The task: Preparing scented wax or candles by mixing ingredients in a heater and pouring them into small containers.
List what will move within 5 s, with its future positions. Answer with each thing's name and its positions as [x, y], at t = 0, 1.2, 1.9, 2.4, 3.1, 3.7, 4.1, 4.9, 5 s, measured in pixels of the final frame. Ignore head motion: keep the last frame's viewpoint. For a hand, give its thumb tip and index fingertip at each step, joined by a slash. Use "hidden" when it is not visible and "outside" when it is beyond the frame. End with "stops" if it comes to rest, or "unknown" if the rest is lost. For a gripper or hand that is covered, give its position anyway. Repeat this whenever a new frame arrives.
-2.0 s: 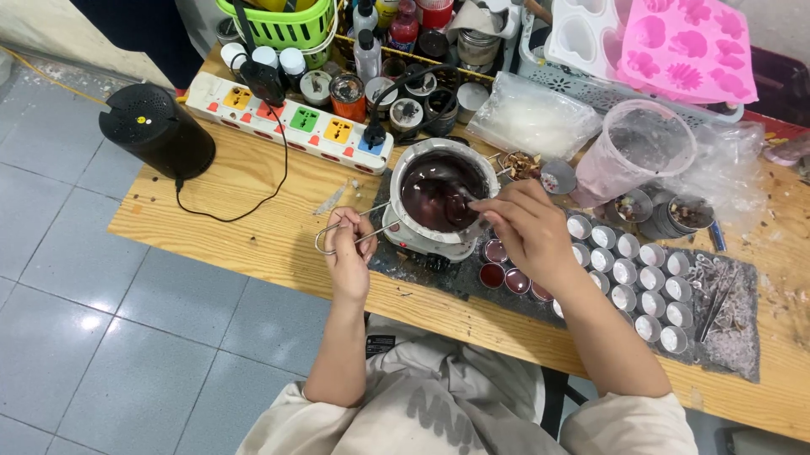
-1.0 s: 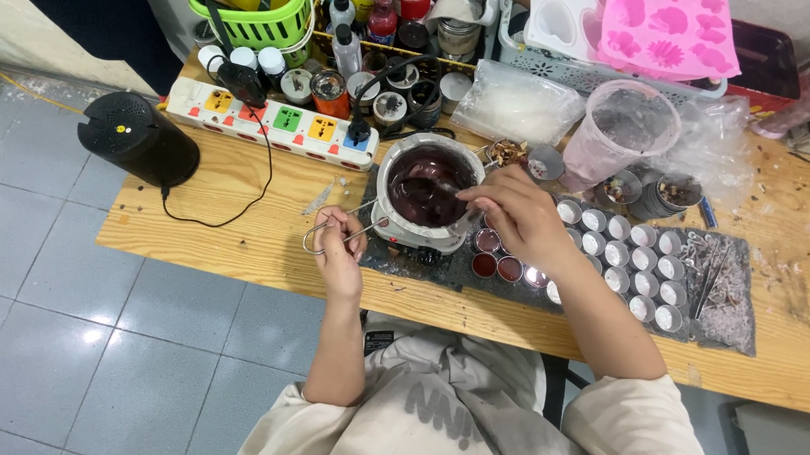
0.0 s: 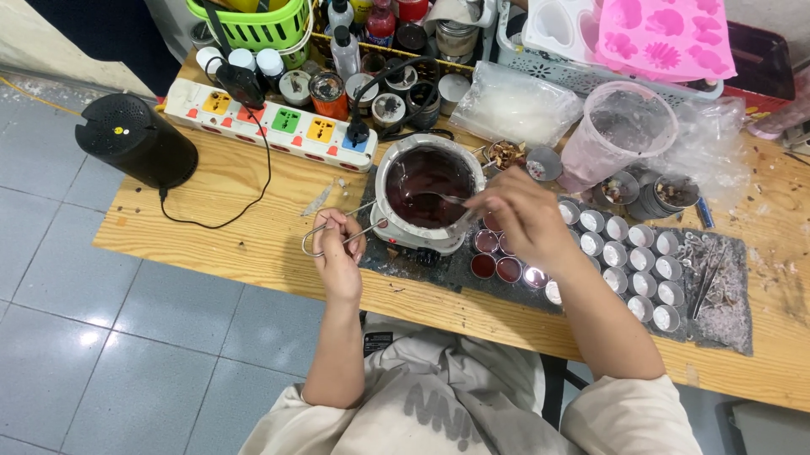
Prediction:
metal spoon: [458, 201] [472, 188] [452, 197] [449, 205] [481, 196] [471, 191] [514, 188] [615, 226] [609, 229]
right hand: [487, 200]/[475, 204] [488, 190]/[482, 186] [470, 212]/[462, 202] [455, 217]/[453, 212] [504, 192]/[494, 197] [538, 158]/[512, 175] [598, 156]/[566, 175] [700, 219]/[664, 230] [690, 222]/[657, 233]

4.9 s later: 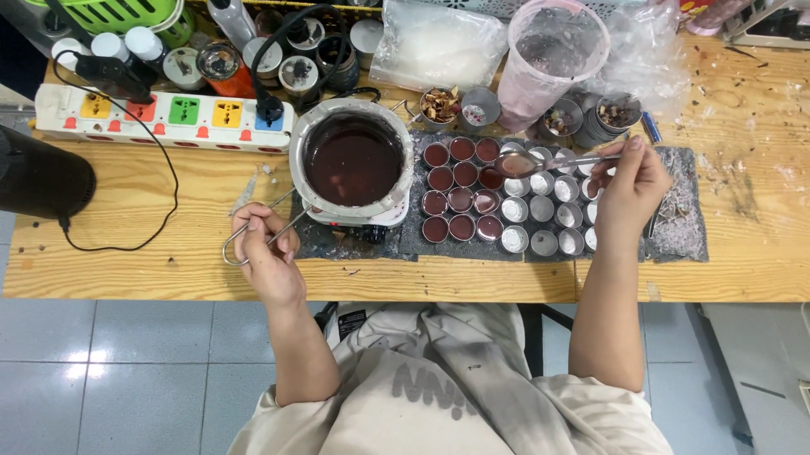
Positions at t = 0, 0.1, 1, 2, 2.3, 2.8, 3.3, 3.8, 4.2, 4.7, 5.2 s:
metal melting pot with wire handle: [352, 157] [350, 157] [347, 157] [345, 155] [343, 156] [349, 157] [341, 161] [348, 143] [389, 115] [484, 157] [493, 164]
metal spoon: [557, 162] [552, 165] [546, 183] [547, 218] [554, 223] [562, 203] [506, 148] [388, 151] [436, 124] [547, 158] [547, 165]
left hand: [253, 219]/[267, 216] [252, 219]/[266, 216] [248, 217]/[263, 214] [247, 216]/[261, 215] [246, 217]/[260, 214] [252, 224]/[263, 211] [267, 249]/[253, 207] [310, 232]/[290, 235] [357, 222]/[336, 223] [448, 255]/[428, 252] [462, 253]/[442, 253]
right hand: [638, 138]/[605, 156] [629, 143]/[599, 160] [618, 167]/[590, 179] [607, 228]/[584, 231] [615, 256]/[601, 244] [647, 208]/[612, 213] [615, 140]/[573, 143] [395, 127]/[391, 134] [454, 114]/[439, 108] [594, 137]/[576, 140] [625, 132]/[596, 145]

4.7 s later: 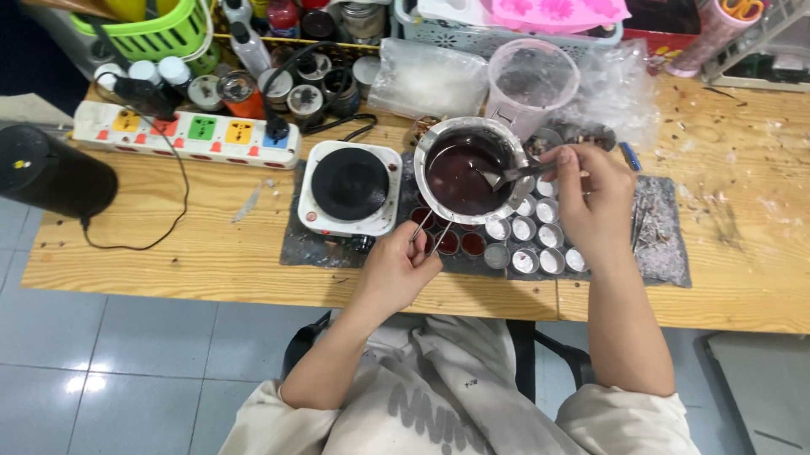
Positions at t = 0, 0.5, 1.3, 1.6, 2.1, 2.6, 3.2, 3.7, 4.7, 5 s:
metal melting pot with wire handle: [470, 171] [480, 179] [442, 159] [440, 158] [442, 162] [460, 166] [445, 161] [439, 157] [454, 169] [469, 174]
metal spoon: [524, 171] [530, 182] [579, 162] [564, 162] [578, 155] [512, 171] [556, 157] [558, 160] [583, 179] [529, 178]
left hand: [435, 260]/[417, 256] [450, 260]/[432, 260] [423, 246]/[408, 250] [421, 245]/[405, 249] [425, 247]/[408, 251] [442, 248]/[424, 251] [429, 247]/[413, 248] [424, 242]/[408, 246] [434, 252]/[419, 253] [447, 256]/[430, 257]
right hand: [564, 152]/[549, 155] [599, 152]/[574, 164] [654, 135]/[628, 146] [620, 141]/[599, 150] [646, 150]/[620, 154] [547, 151]/[534, 158] [632, 126]/[605, 141] [612, 140]/[595, 149] [650, 177]/[625, 185] [569, 170]/[554, 176]

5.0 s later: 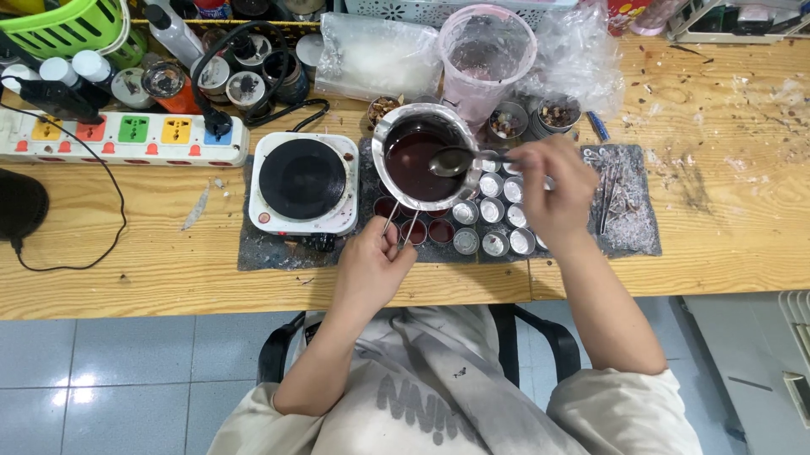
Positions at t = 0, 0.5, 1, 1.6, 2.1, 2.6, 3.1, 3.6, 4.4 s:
metal melting pot with wire handle: [427, 157] [431, 163] [408, 153] [409, 154] [423, 158] [429, 165] [409, 156] [408, 156] [432, 169]
metal spoon: [487, 158] [484, 168] [523, 163] [525, 162] [485, 157] [484, 169] [523, 185] [519, 188] [485, 171]
right hand: [528, 146]/[514, 154] [551, 125]/[528, 141] [595, 124]/[571, 140] [574, 147]/[558, 158] [531, 140]/[516, 148] [549, 129]/[528, 143] [588, 148]/[568, 162] [562, 177]/[553, 187] [548, 139]/[530, 150]

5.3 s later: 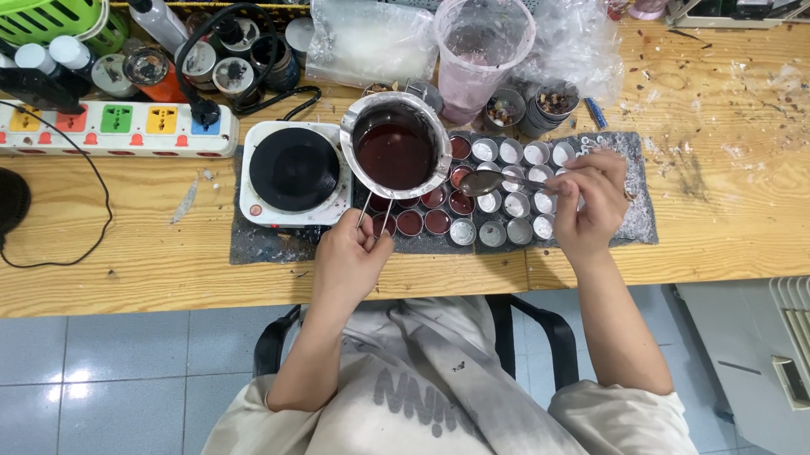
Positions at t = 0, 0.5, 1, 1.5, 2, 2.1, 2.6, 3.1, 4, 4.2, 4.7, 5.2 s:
metal melting pot with wire handle: [395, 145] [418, 154] [428, 160] [419, 157] [408, 161] [407, 163] [412, 168] [427, 176] [424, 167] [416, 165] [410, 163] [407, 164]
metal spoon: [516, 181] [491, 148] [478, 161] [501, 155] [515, 189] [515, 196] [519, 219] [497, 186] [523, 197] [528, 204] [531, 198] [528, 184]
left hand: [387, 237]/[370, 241] [404, 245]/[387, 246] [411, 249]/[393, 249] [403, 248]/[388, 248] [395, 250]/[380, 253] [395, 251]/[377, 254] [399, 255]/[382, 260] [411, 263]/[393, 263] [407, 253]/[391, 255] [403, 253]/[387, 254] [398, 249]/[381, 252] [395, 252]/[378, 255]
right hand: [560, 173]/[552, 182] [538, 135]/[528, 143] [544, 116]/[523, 132] [575, 110]/[552, 126] [583, 148]/[560, 162] [581, 157]/[561, 170] [558, 221]/[553, 224] [539, 179]/[529, 189] [601, 161]/[577, 172] [600, 176]/[577, 185] [606, 170]/[582, 180] [595, 163]/[575, 171]

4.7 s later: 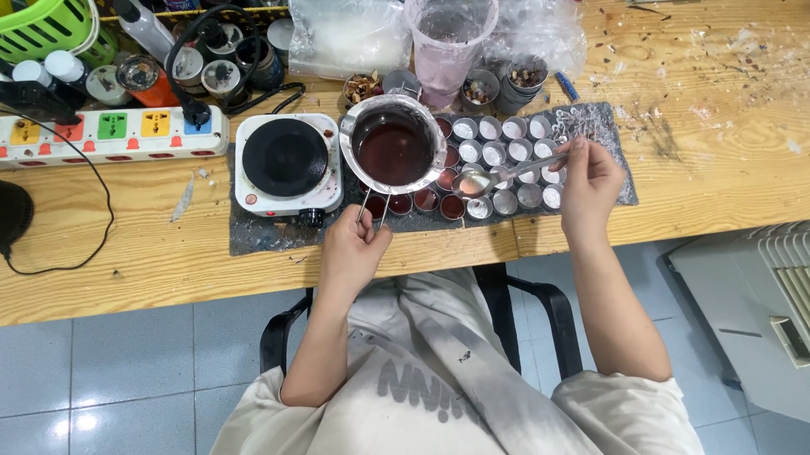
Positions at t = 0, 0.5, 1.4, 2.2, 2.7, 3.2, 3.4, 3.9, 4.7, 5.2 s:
metal melting pot with wire handle: [392, 144] [390, 145] [400, 142] [435, 140] [410, 136] [408, 136] [408, 136] [436, 136] [421, 136] [407, 136]
metal spoon: [511, 172] [508, 158] [512, 123] [478, 141] [524, 109] [532, 101] [534, 96] [479, 134] [531, 128] [538, 121]
left hand: [387, 229]/[370, 232] [384, 232]/[367, 235] [393, 228]/[376, 231] [420, 227]/[402, 226] [402, 222]/[386, 225] [399, 223]/[384, 225] [402, 222]/[385, 224] [423, 223]/[406, 222] [410, 223]/[393, 224] [399, 222]/[383, 224]
right hand: [579, 138]/[557, 150] [568, 132]/[551, 142] [592, 97]/[564, 111] [538, 95]/[518, 113] [597, 67]/[574, 83] [568, 85]/[560, 98] [591, 79]/[575, 92] [519, 107]/[509, 116] [604, 88]/[580, 103] [587, 101]/[574, 112]

